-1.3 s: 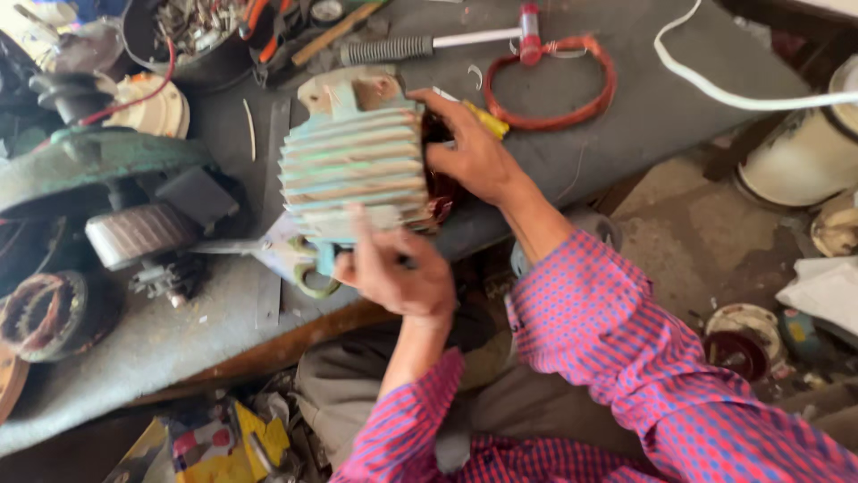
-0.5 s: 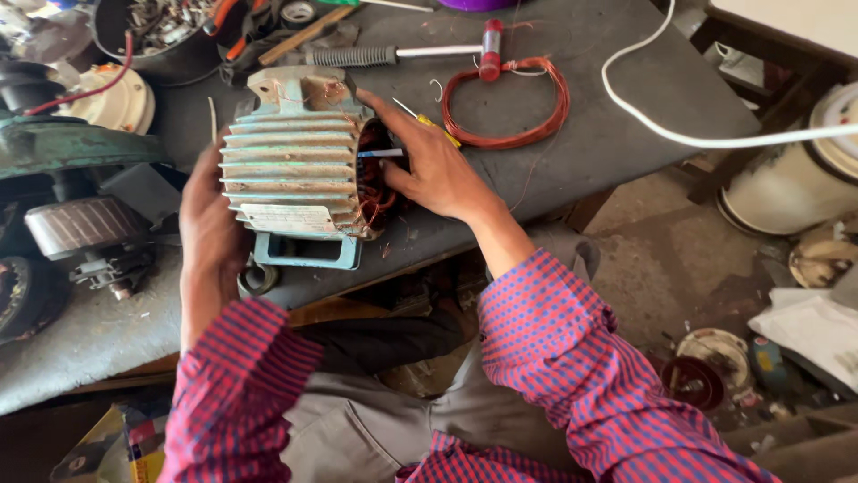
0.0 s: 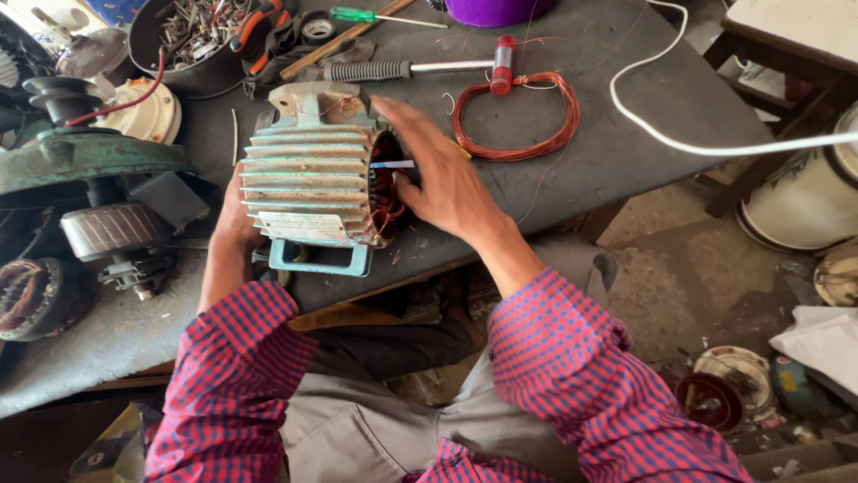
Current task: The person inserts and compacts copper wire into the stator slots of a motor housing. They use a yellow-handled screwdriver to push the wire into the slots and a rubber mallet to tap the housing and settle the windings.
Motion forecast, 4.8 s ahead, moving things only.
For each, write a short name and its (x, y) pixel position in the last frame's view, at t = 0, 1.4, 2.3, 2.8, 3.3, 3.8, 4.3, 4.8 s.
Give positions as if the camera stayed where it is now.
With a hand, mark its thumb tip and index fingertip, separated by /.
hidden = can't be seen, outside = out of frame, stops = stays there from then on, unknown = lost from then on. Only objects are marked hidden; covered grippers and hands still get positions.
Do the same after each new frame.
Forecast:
finned blue motor housing with copper windings: (315, 178) (302, 171) (298, 177) (306, 175) (321, 172) (331, 163) (319, 170) (310, 174)
left hand: (279, 180)/(273, 159) (248, 167)/(252, 148) (247, 166)/(246, 147) (253, 164)/(253, 146) (274, 163)/(272, 142) (275, 158)/(290, 142) (277, 171)/(281, 148) (259, 164)/(269, 149)
right hand: (395, 181)/(380, 104) (384, 160)/(380, 160) (380, 171)/(366, 102) (393, 167)/(384, 119) (394, 167)/(389, 162) (394, 161)/(395, 158) (390, 174)/(387, 101) (404, 176)/(378, 100)

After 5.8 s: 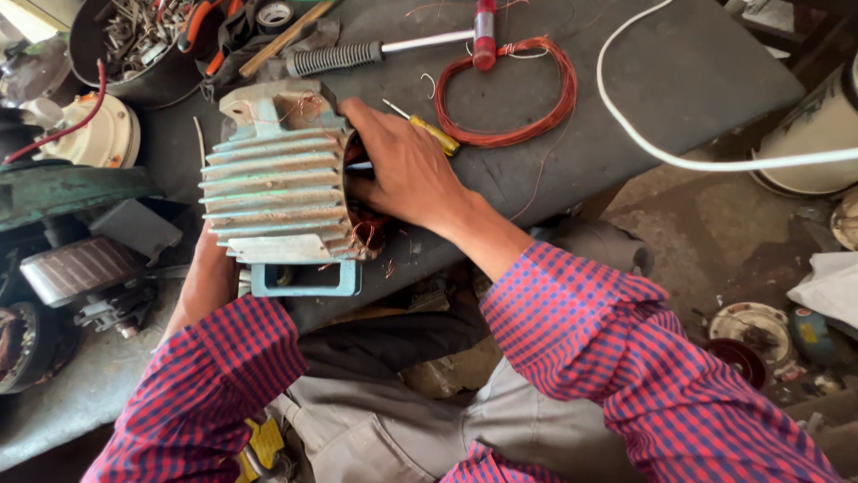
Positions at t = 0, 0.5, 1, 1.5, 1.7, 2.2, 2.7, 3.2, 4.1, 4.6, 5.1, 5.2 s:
yellow-handled screwdriver: (425, 129) (425, 129) (425, 129) (425, 129) (425, 129) (425, 129) (426, 129) (446, 127) (399, 177) (426, 173) (481, 117) (464, 106)
right hand: (345, 180)/(344, 112) (349, 179)/(344, 117) (351, 181)/(340, 116) (374, 173)/(336, 98) (373, 173)/(336, 97) (359, 178)/(340, 94) (429, 139)/(412, 93) (455, 129)/(440, 111) (403, 176)/(395, 159) (416, 164)/(412, 146) (470, 102)/(472, 93) (459, 101)/(462, 85)

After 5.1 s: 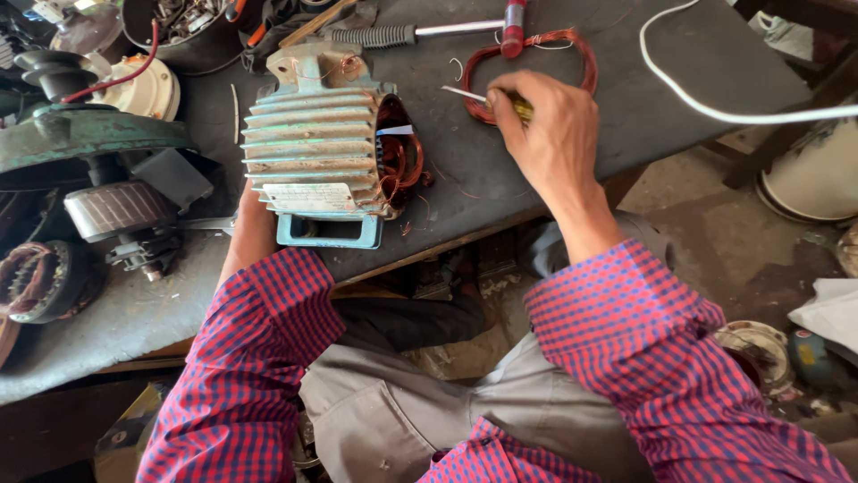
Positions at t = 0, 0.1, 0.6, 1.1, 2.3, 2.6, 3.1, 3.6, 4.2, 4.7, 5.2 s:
finned blue motor housing with copper windings: hidden hidden (319, 150) (322, 148) (327, 154) (340, 150) (348, 147) (290, 152) (313, 146) (302, 91) (367, 73)
yellow-handled screwdriver: (504, 105) (489, 92) (503, 60) stops
right hand: (493, 93)/(496, 85) (483, 92)/(487, 76) (399, 139)/(398, 133) (398, 131)/(401, 135) (416, 148)/(410, 105) (416, 144)/(407, 136) (420, 134)/(408, 128) (389, 149)/(385, 78) (425, 123)/(400, 90) (429, 116)/(410, 87) (443, 89)/(440, 15)

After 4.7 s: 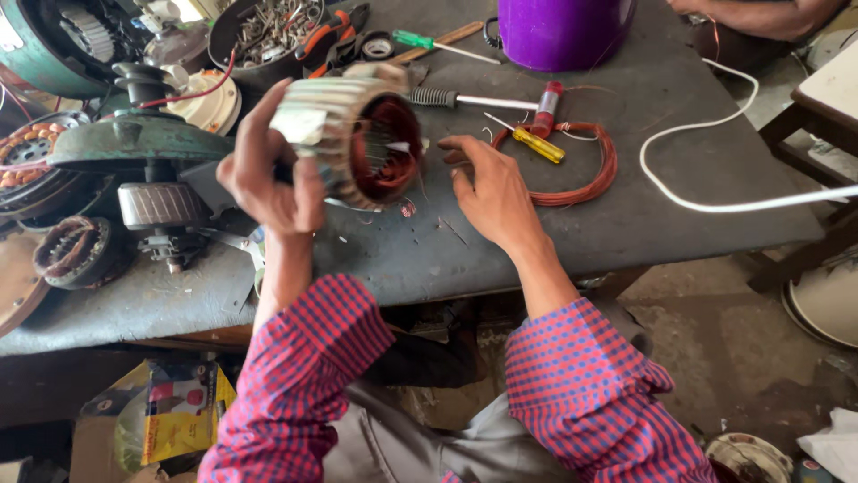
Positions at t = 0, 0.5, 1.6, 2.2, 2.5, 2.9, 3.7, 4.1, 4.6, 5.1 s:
finned blue motor housing with copper windings: (343, 134) (408, 124) (321, 197) (314, 196) (332, 195) (349, 196) (392, 185) (375, 182) (331, 198) (346, 200)
left hand: (309, 149)/(275, 74) (434, 47)/(430, 25) (236, 201)/(248, 151) (253, 180)/(264, 163) (281, 173)/(279, 158) (299, 170)/(297, 159) (358, 162)/(361, 129) (343, 164)/(347, 148) (285, 174)/(293, 166) (294, 172)/(310, 168)
right hand: (458, 170)/(445, 141) (474, 149)/(484, 85) (366, 282)/(379, 252) (367, 278)/(380, 261) (380, 270)/(391, 253) (394, 267)/(408, 250) (439, 239)/(438, 225) (420, 246)/(423, 229) (376, 290)/(401, 261) (400, 267)/(398, 241)

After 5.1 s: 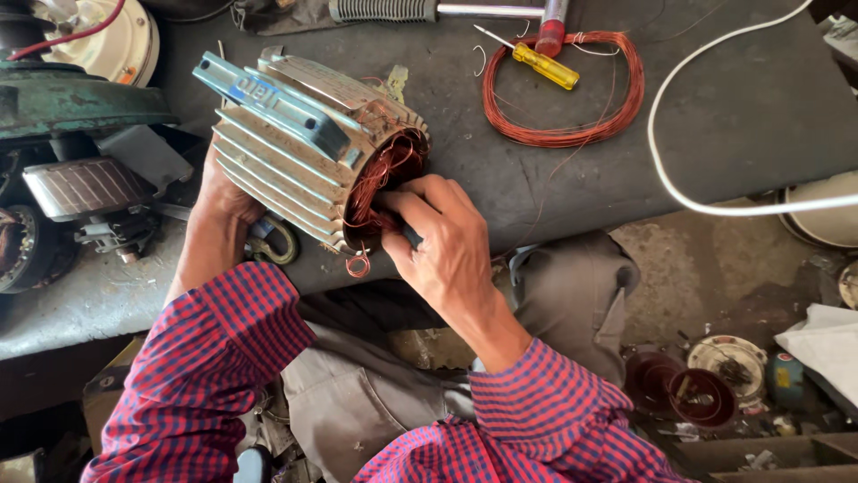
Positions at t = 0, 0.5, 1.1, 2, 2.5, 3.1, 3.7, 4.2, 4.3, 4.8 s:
finned blue motor housing with copper windings: (315, 148) (323, 148) (279, 160) (274, 147) (286, 145) (335, 145) (368, 132) (330, 141) (318, 145) (290, 158)
left hand: (247, 115)/(266, 108) (250, 111)/(272, 105) (206, 128)/(213, 118) (227, 134)/(240, 130) (243, 129)/(251, 126) (290, 119)/(303, 111) (311, 101)/(324, 87) (276, 110)/(291, 102) (260, 107)/(277, 108) (234, 122)/(249, 121)
right hand: (389, 225)/(384, 197) (400, 217)/(397, 203) (361, 265)/(373, 223) (339, 248)/(356, 211) (352, 241)/(370, 210) (393, 209)/(391, 182) (418, 191)/(410, 175) (395, 212)/(396, 192) (388, 221)/(390, 200) (377, 236)/(379, 217)

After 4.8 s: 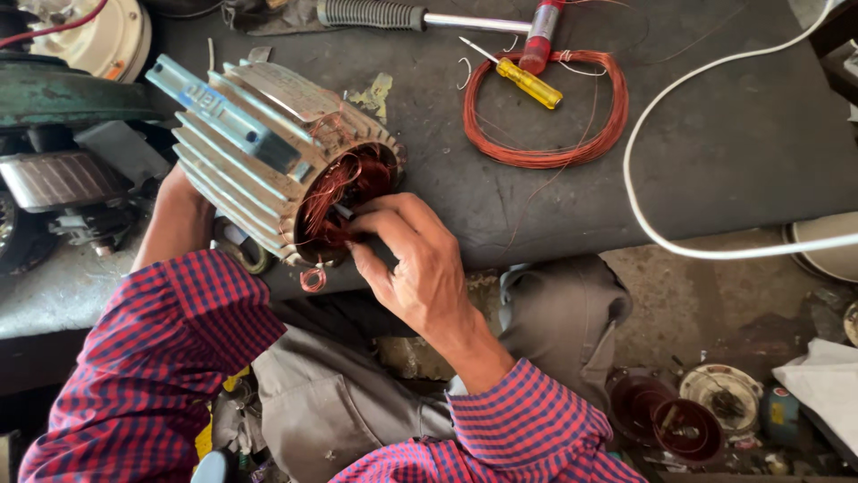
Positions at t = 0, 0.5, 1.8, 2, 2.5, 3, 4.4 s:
finned blue motor housing with copper windings: (282, 158) (298, 156) (342, 159) (352, 153) (383, 147) (340, 144) (332, 143)
left hand: (233, 118)/(248, 118) (247, 121)/(262, 118) (300, 124)/(313, 114) (310, 118)/(321, 102) (336, 130)/(338, 108) (279, 109)/(282, 82) (275, 110)/(278, 92)
right hand: (356, 244)/(358, 226) (348, 271)/(363, 227) (392, 236)/(398, 201) (394, 227)/(390, 201) (416, 215)/(412, 202) (391, 220)/(396, 197) (378, 215)/(375, 192)

